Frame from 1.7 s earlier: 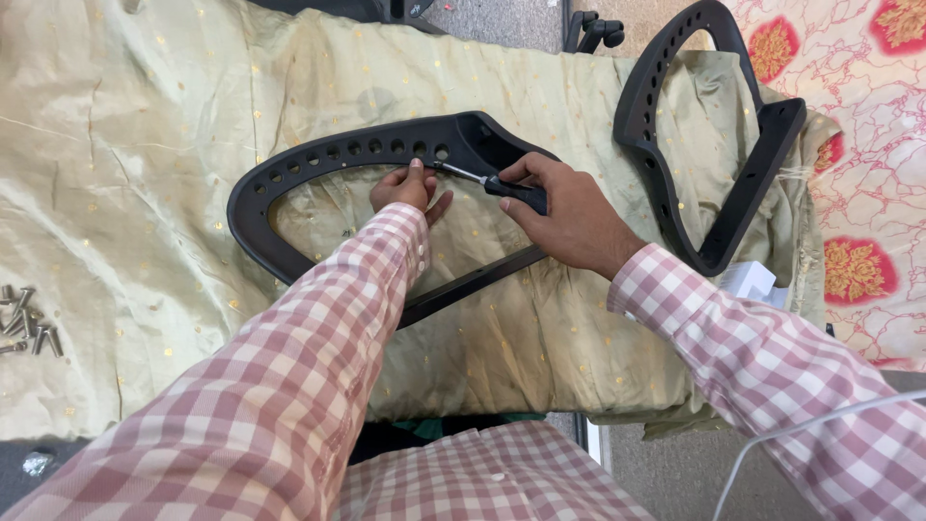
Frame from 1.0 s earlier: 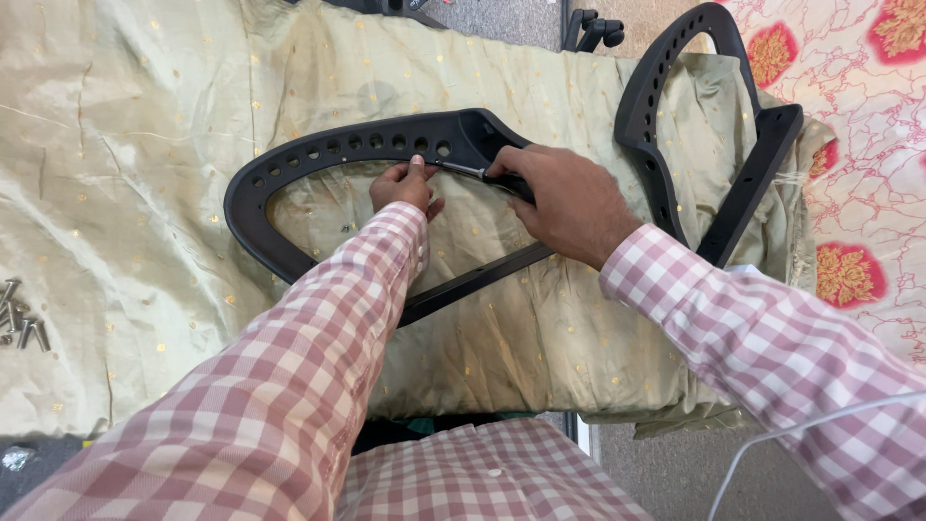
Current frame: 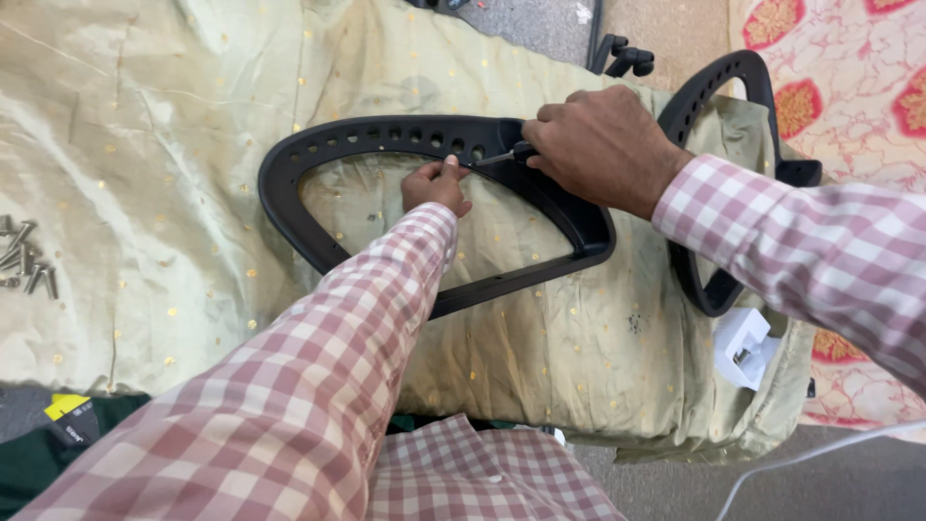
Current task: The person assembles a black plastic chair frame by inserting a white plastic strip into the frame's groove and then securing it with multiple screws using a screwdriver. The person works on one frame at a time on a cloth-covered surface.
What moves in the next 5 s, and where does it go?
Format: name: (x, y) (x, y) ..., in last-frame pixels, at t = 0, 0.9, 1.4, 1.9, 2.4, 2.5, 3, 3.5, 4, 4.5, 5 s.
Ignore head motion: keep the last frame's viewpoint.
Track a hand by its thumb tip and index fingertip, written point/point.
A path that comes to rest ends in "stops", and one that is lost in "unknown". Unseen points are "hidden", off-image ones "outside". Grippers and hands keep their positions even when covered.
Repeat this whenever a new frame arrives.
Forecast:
right hand: (529, 165)/(553, 143) (516, 153)/(551, 126) (514, 162)/(562, 146) (533, 135)/(525, 118) (520, 132)/(523, 127) (520, 139)/(538, 129) (537, 151)/(553, 136) (543, 161)/(553, 144) (535, 169)/(544, 147) (532, 158)/(555, 143) (529, 162)/(550, 166)

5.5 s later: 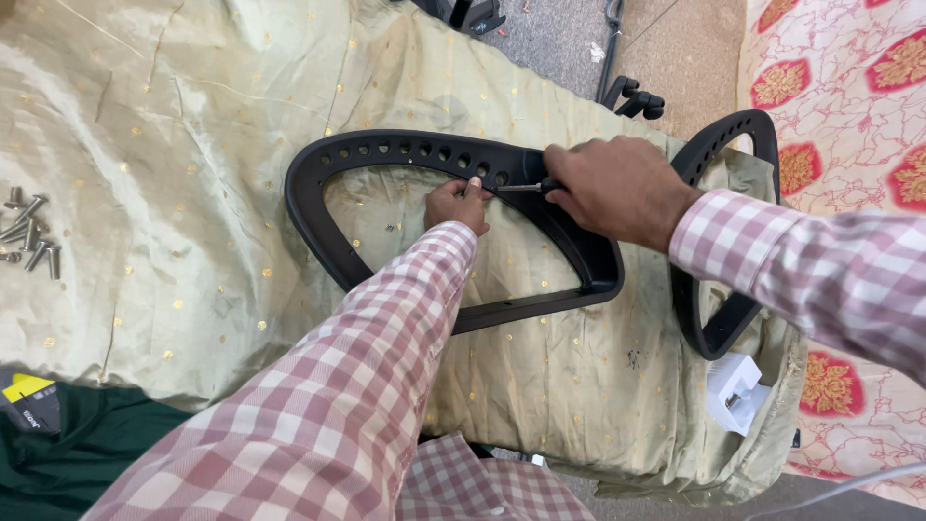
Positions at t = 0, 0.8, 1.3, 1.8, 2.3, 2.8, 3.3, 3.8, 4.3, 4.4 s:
black-handled screwdriver: (546, 187) (548, 187) (566, 215) (560, 305) (563, 315) (556, 310) (556, 315) (521, 327) (498, 336) (498, 335)
small dark screw: hidden hidden hidden hidden hidden hidden hidden (439, 269) (420, 279) (416, 279)
left hand: (476, 180)/(484, 195) (478, 180)/(486, 197) (477, 188)/(464, 186) (403, 242)/(411, 218) (418, 244)/(413, 185) (397, 238)/(407, 201) (407, 220)/(400, 213) (435, 269)/(434, 264) (423, 292)/(426, 278) (416, 291)/(419, 279)
right hand: (555, 197)/(576, 176) (563, 203)/(576, 185) (569, 234)/(582, 233) (562, 325)/(564, 321) (564, 334)/(563, 329) (556, 330)/(560, 325) (557, 337)/(559, 331) (535, 347)/(527, 346) (510, 359)/(506, 350) (509, 361)/(504, 351)

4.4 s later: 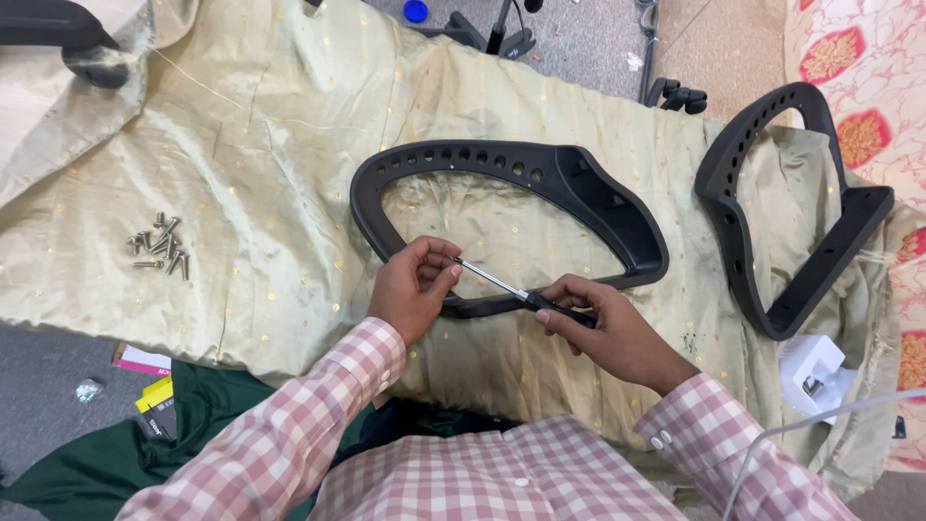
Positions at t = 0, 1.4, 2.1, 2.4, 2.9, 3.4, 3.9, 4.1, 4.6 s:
black-handled screwdriver: (530, 298) (536, 312) (542, 314) (543, 313) (520, 291) (475, 262) (465, 266) (463, 265) (458, 248)
small dark screw: (456, 260) (452, 291) (458, 298) (458, 305) (440, 267) (414, 246) (408, 256) stops
left hand: (456, 271)/(459, 261) (440, 297)/(455, 286) (446, 299)/(459, 295) (447, 306)/(462, 298) (433, 268)/(451, 254) (378, 234)/(429, 218) (400, 246)/(402, 251) stops
right hand: (540, 318)/(537, 315) (549, 334)/(547, 315) (553, 337)/(553, 311) (558, 333)/(561, 306) (535, 297)/(538, 282) (491, 282)/(491, 259) (478, 282)/(481, 260) (478, 281)/(480, 259) (480, 256)/(471, 242)

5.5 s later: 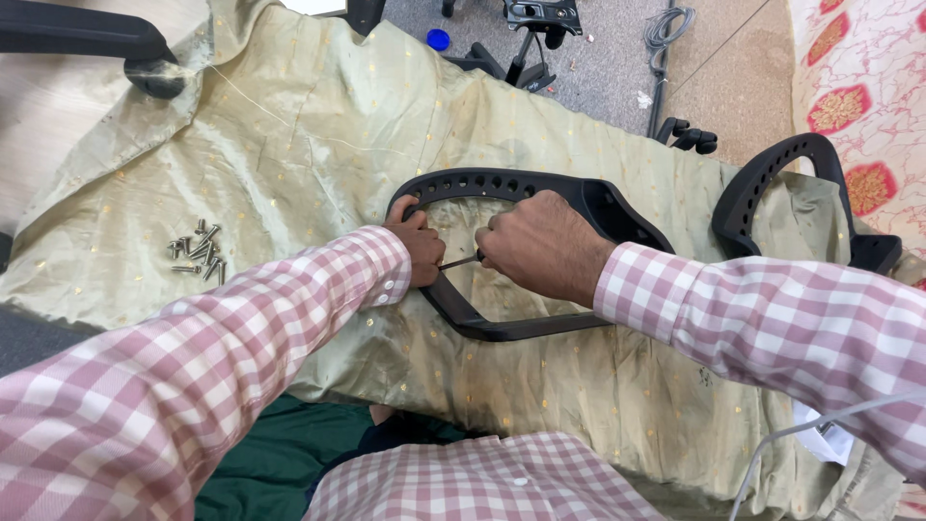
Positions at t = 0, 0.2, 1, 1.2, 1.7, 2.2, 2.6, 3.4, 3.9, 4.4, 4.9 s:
black-handled screwdriver: (477, 256) (477, 261) (479, 258) (475, 255) (475, 251) (467, 258) stops
left hand: (429, 271)/(429, 272) (429, 270)/(430, 271) (431, 273)/(422, 272) (432, 273)/(425, 267) (433, 276)/(426, 267) (435, 332)/(421, 266) (447, 318)/(425, 269) stops
right hand: (489, 269)/(513, 252) (489, 271)/(506, 243) (494, 255)/(500, 237) (488, 267)/(513, 246) (488, 260)/(511, 240) (492, 244)/(485, 237) (487, 257)/(496, 238) (475, 262)/(500, 243) (483, 240)/(489, 237) (476, 267)/(504, 239) (471, 269)/(490, 238)

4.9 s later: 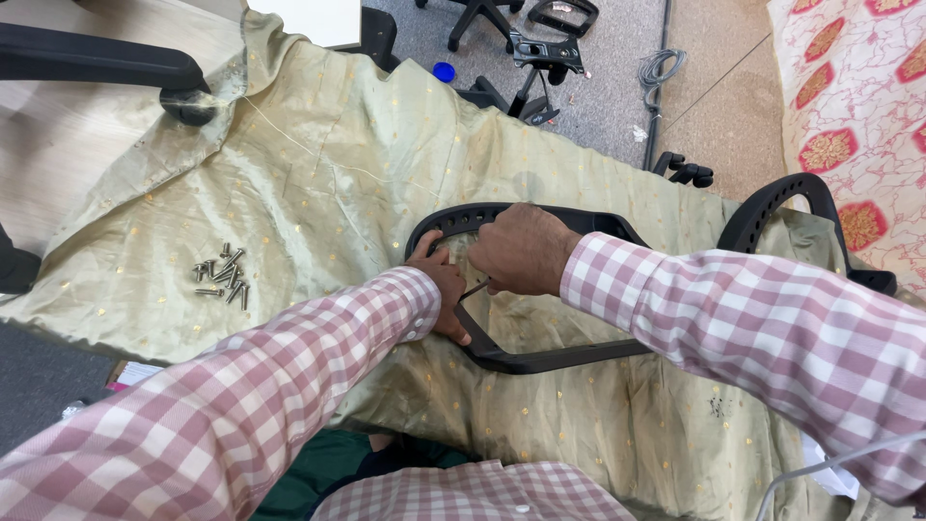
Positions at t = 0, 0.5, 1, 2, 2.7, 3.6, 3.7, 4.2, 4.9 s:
black-handled screwdriver: (486, 284) (483, 287) (484, 286) (531, 288) (607, 334) (586, 370) (584, 375) (594, 383) (596, 388)
small dark screw: hidden hidden hidden hidden hidden (509, 326) (505, 332) (505, 341) (511, 347)
left hand: (468, 345)/(446, 296) (469, 345)/(450, 295) (471, 344)/(449, 298) (470, 345)/(450, 295) (479, 295)/(485, 265) (507, 308)/(507, 311) (503, 317)/(503, 321) (498, 333)/(499, 334) (499, 348)/(503, 342)
right hand: (495, 296)/(515, 266) (487, 293)/(511, 263) (504, 276)/(497, 269) (530, 302)/(553, 284) (591, 345)/(602, 346) (601, 397)/(603, 370) (597, 402)/(598, 380) (612, 409)/(606, 386) (622, 413)/(608, 389)

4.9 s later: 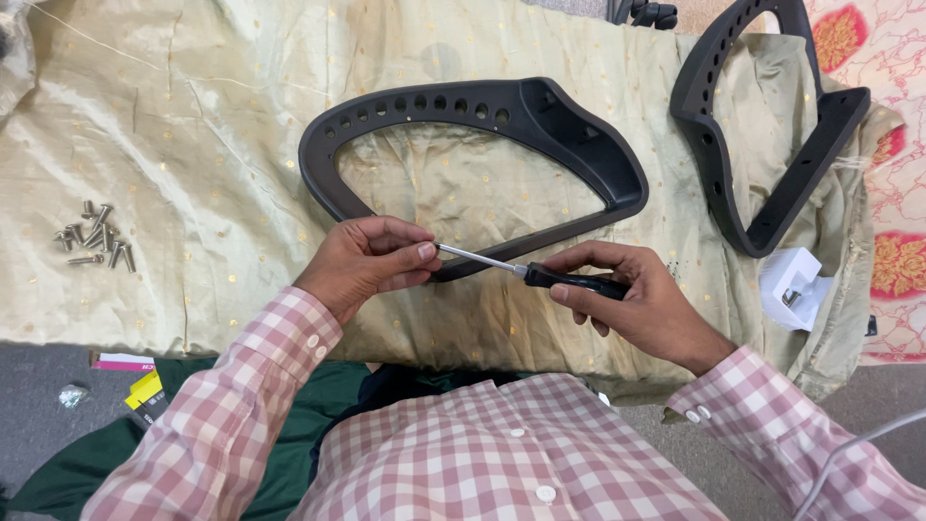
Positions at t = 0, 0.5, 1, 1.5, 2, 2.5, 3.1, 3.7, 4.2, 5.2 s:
black-handled screwdriver: (531, 274) (533, 275) (539, 264) (545, 278) (540, 265) (541, 258) (542, 251) (543, 231) (513, 235) (492, 234)
small dark screw: (435, 245) (435, 255) (439, 259) (447, 271) (448, 242) (443, 237) (448, 235) (450, 212) (440, 231) (423, 244)
left hand: (421, 248)/(428, 241) (422, 257)/(426, 253) (430, 260)/(431, 261) (443, 278)/(439, 273) (445, 256)/(443, 238) (433, 238)/(437, 234) (443, 237)/(436, 232) (420, 160)/(429, 165) (417, 256)/(411, 239) (415, 236)/(424, 239)
right hand: (558, 296)/(546, 272) (560, 301)/(546, 269) (569, 289)/(554, 258) (569, 293)/(552, 267) (565, 288)/(554, 262) (571, 276)/(556, 253) (568, 256)/(554, 256) (562, 238)/(556, 241) (533, 250)/(535, 226) (513, 242)/(519, 227)

